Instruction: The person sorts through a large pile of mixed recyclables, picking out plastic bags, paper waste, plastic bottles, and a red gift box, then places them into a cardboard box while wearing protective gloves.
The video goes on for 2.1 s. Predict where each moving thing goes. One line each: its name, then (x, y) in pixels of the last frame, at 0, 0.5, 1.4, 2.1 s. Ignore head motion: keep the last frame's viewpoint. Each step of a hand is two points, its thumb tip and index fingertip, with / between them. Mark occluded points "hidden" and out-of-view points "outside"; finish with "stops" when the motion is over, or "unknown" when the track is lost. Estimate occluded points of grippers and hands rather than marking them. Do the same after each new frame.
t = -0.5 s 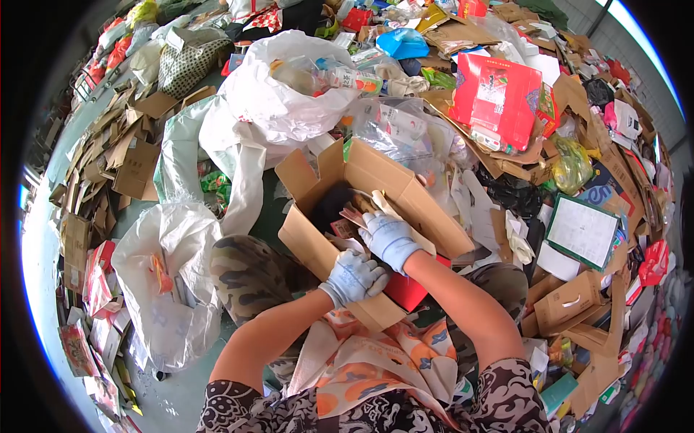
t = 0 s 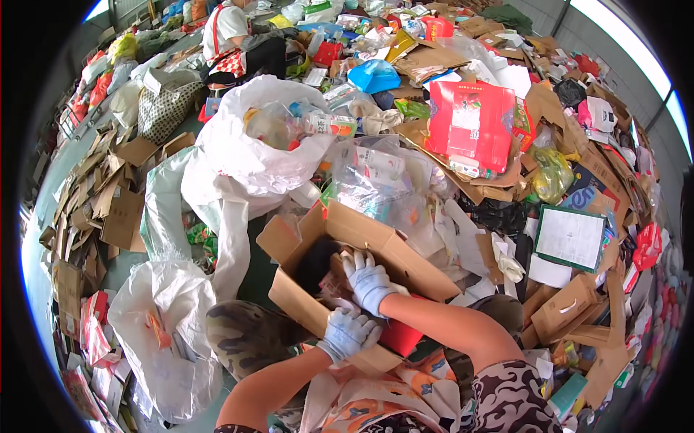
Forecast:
open cardboard box with red flaps: (352, 284) (366, 273) (381, 275) (386, 272)
crumpled white paper: (506, 261) (506, 261) (508, 256) (533, 239)
left hand: (374, 330)/(368, 330) (379, 322)/(375, 319) (383, 311)/(377, 316) (390, 307)/(388, 309)
right hand: (352, 284)/(347, 253) (344, 274)/(341, 253) (499, 281)/(518, 257) (541, 250)/(542, 243)

